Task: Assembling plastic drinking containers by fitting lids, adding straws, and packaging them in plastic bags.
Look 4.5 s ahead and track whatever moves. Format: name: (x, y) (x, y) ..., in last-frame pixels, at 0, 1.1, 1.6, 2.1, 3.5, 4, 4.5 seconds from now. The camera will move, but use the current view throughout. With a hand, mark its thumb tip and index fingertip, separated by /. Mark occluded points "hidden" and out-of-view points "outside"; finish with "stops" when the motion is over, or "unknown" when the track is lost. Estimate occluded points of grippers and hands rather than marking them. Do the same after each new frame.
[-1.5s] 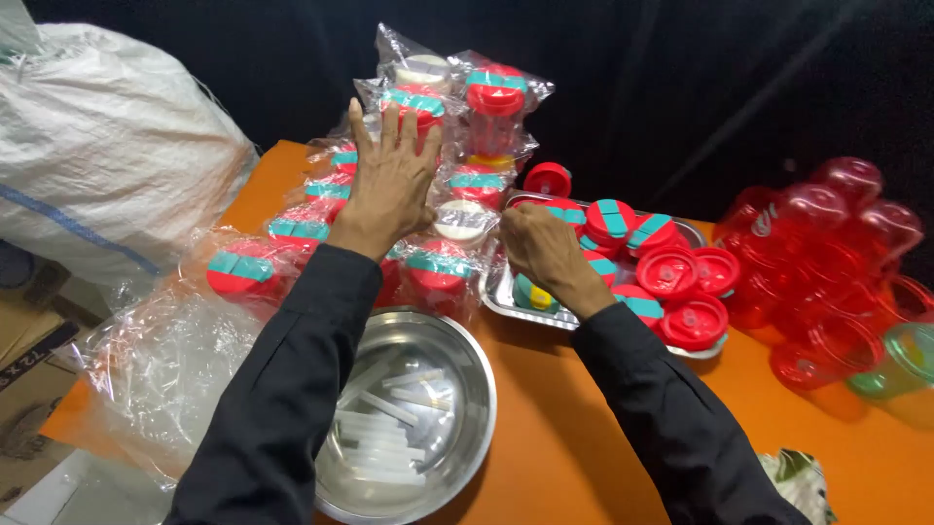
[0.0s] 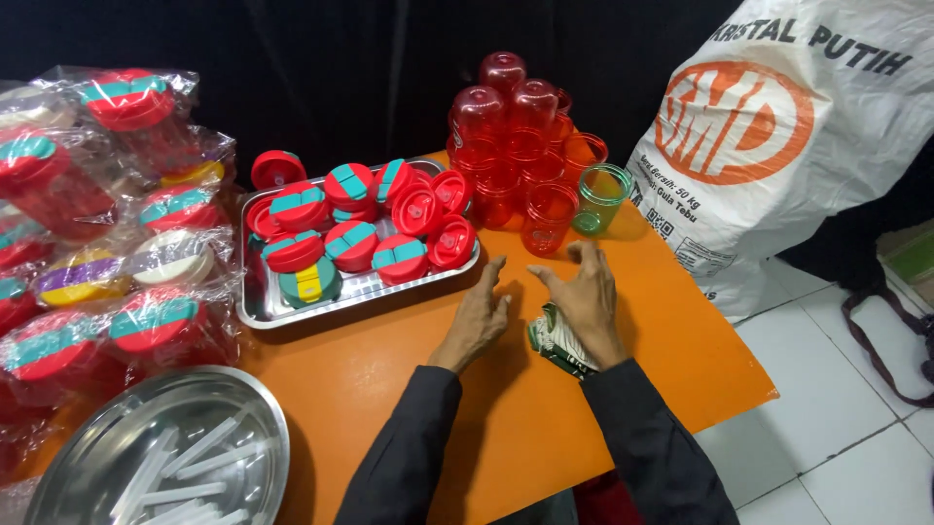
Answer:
translucent red plastic cup: (547, 219) (507, 287) (388, 332) (333, 334) (323, 341) (312, 344) (316, 351)
green and white patterned cloth: (558, 341) (558, 341) (558, 341) (411, 393) (337, 358) (312, 368) (339, 364)
left hand: (506, 300)/(507, 258) (516, 311)/(478, 272) (418, 339)/(368, 307) (320, 336)/(340, 316) (300, 331)/(321, 320) (285, 329)/(301, 320) (282, 338)/(299, 324)
right hand: (532, 271)/(567, 250) (498, 309)/(525, 285) (407, 356)/(403, 322) (439, 389)/(420, 376) (363, 354)/(360, 354) (345, 382)/(345, 379) (357, 407)/(378, 417)

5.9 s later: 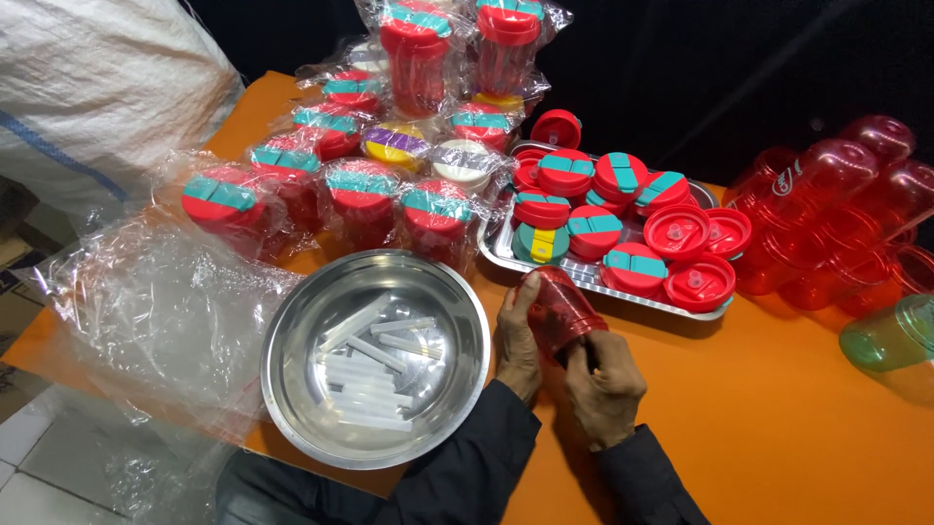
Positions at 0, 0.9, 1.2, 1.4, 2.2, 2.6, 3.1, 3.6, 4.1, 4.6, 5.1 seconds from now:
translucent red plastic cup: (560, 311) (563, 321) (569, 320) (563, 321) (564, 321) (563, 328) (570, 329) (572, 326) (568, 320) (550, 304) (560, 305)
green and white patterned cloth: (566, 332) (567, 338) (568, 341) (568, 335) (559, 343) (567, 344) (573, 346) (574, 345) (570, 339) (552, 362) (620, 296)
left hand: (533, 278)/(543, 284) (545, 290)/(555, 279) (543, 279)/(558, 286) (530, 277)/(546, 281) (537, 281)/(541, 283) (523, 286)/(548, 294) (553, 290)/(552, 288) (550, 344)/(566, 294) (566, 288)/(565, 282) (529, 272)/(533, 274) (536, 278)/(553, 274)
right hand: (585, 345)/(584, 338) (522, 392)/(533, 311) (536, 375)/(542, 299) (524, 371)/(539, 300) (576, 350)/(533, 331) (529, 382)/(561, 310) (530, 378)/(560, 300) (588, 342)/(534, 305) (534, 371)/(535, 351) (559, 375)/(542, 359) (624, 325)/(626, 302)

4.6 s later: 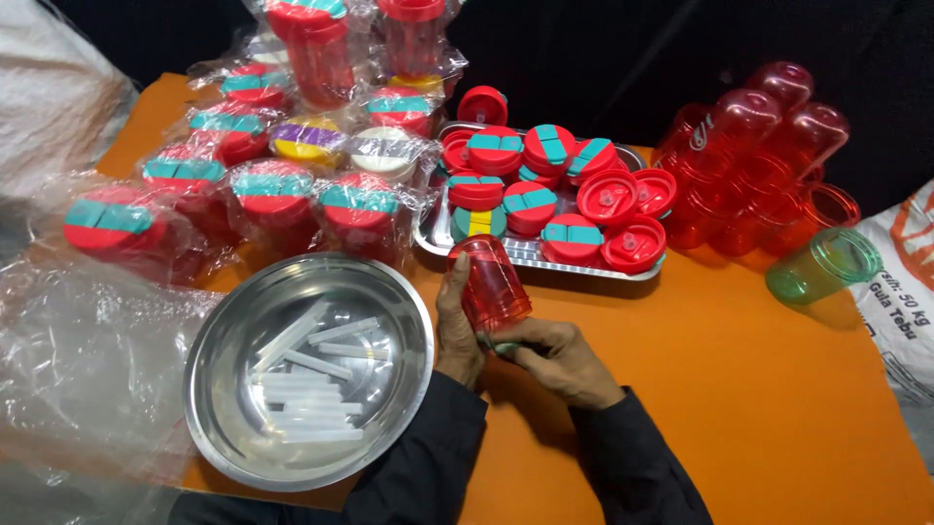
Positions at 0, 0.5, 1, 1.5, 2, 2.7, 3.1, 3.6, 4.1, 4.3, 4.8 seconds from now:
translucent red plastic cup: (490, 284) (500, 285) (496, 287) (506, 282) (499, 284) (519, 298) (504, 289) (502, 285) (501, 278) (521, 300) (544, 309)
green and white patterned cloth: (501, 343) (555, 267) (508, 295) (506, 296) (501, 296) (552, 272) (510, 296) (508, 297) (506, 300) (555, 279) (578, 263)
left hand: (464, 256)/(471, 256) (471, 260)/(489, 254) (481, 265)/(496, 266) (507, 265)/(511, 264) (490, 264)/(505, 263) (523, 286)/(529, 266) (490, 277)/(498, 280) (487, 266)/(502, 269) (496, 271)/(503, 271) (538, 295)/(539, 278) (554, 328)/(544, 271)
right hand: (509, 354)/(490, 341) (563, 296)/(561, 273) (500, 355)/(495, 301) (497, 364)/(504, 290) (481, 359)/(498, 288) (539, 324)/(561, 256) (494, 359)/(520, 279) (496, 345)/(522, 277) (495, 330)/(523, 278) (541, 325)/(565, 262) (599, 304)/(588, 242)

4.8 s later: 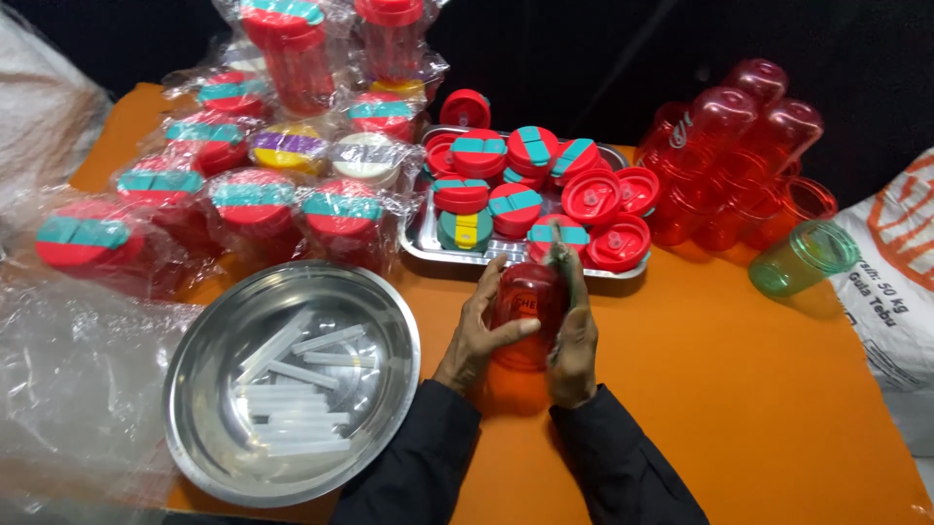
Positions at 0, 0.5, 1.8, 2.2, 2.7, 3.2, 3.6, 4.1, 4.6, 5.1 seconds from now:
translucent red plastic cup: (527, 312) (489, 300) (650, 271) (694, 287) (683, 292) stops
green and white patterned cloth: (559, 265) (530, 346) (543, 382) stops
red lid with teal flaps: (556, 238) (556, 238) (556, 238) (556, 238) (556, 238) (556, 238) (556, 238) (542, 239) (533, 240) (510, 252)
left hand: (538, 331)/(526, 274) (479, 285)/(491, 266) (503, 282)/(529, 286) (495, 282)/(516, 284) (497, 281)/(514, 283) (531, 295)/(521, 257) (543, 295)/(527, 235) (532, 300)/(524, 237) (539, 300)/(520, 234) (539, 288)/(484, 235)
right hand: (580, 306)/(568, 244) (538, 285)/(497, 316) (625, 278)/(716, 246) (676, 278)/(757, 256) (652, 288)/(736, 257) (620, 270)/(674, 240) (532, 254)/(577, 218) (553, 235)/(567, 221) (522, 239)/(568, 222) (503, 242)/(524, 256)

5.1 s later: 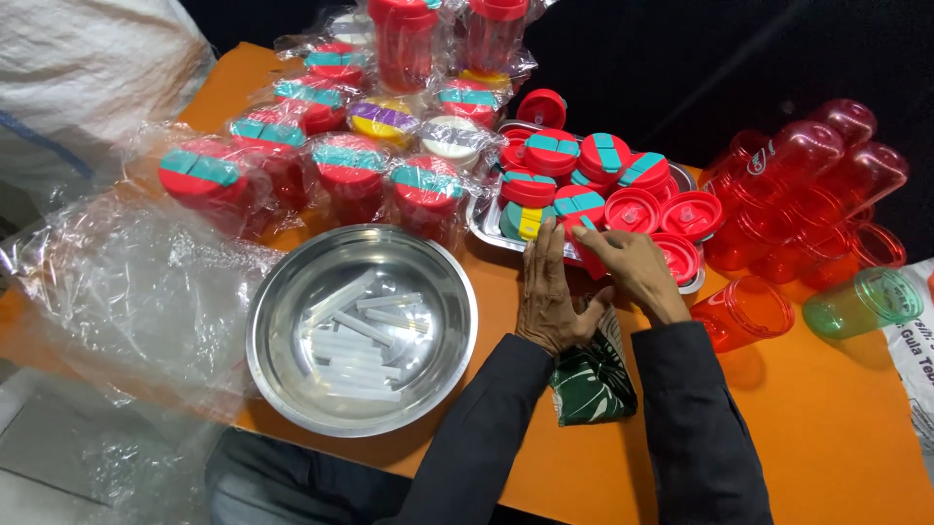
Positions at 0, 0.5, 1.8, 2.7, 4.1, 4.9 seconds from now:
green and white patterned cloth: (591, 376) (591, 376) (572, 251) (604, 260) (561, 284) (579, 281)
red lid with teal flaps: (587, 245) (570, 291) (568, 289) (558, 284) stops
left hand: (606, 284)/(564, 225) (601, 324)/(553, 253) (574, 282)/(572, 261) (530, 242)/(561, 259) (540, 252)/(573, 267) (526, 248)/(553, 263)
right hand: (575, 236)/(587, 254) (601, 252)/(565, 277) (586, 272)/(586, 264) (620, 269)/(643, 263) (554, 302)/(555, 283) (595, 279)/(592, 270)

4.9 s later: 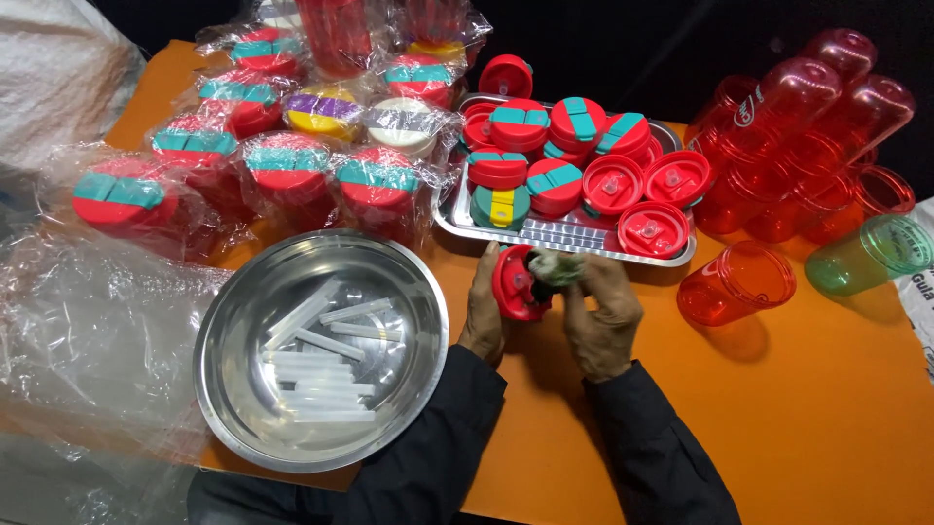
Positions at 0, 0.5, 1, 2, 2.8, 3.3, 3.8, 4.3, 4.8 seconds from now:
green and white patterned cloth: (553, 271) (534, 264) (527, 278) (526, 284) (536, 272) (519, 278) (546, 288) (504, 261) (532, 261)
red lid with teal flaps: (520, 283) (516, 287) (511, 287) (522, 284) (526, 300) (501, 270) (523, 276) (523, 280) (524, 285)
left hand: (491, 242)/(523, 254) (493, 244)/(530, 249) (504, 243)/(541, 241) (504, 248)/(547, 264) (511, 246)/(546, 249) (508, 274)/(480, 242) (506, 250)/(540, 247) (498, 243)/(523, 252) (528, 264)/(531, 256)
right hand: (569, 268)/(564, 260) (551, 290)/(534, 265) (511, 312)/(516, 267) (521, 303)/(525, 283) (553, 278)/(542, 269) (513, 309)/(527, 308) (580, 266)/(567, 270) (514, 296)/(522, 297) (558, 282)/(560, 264)

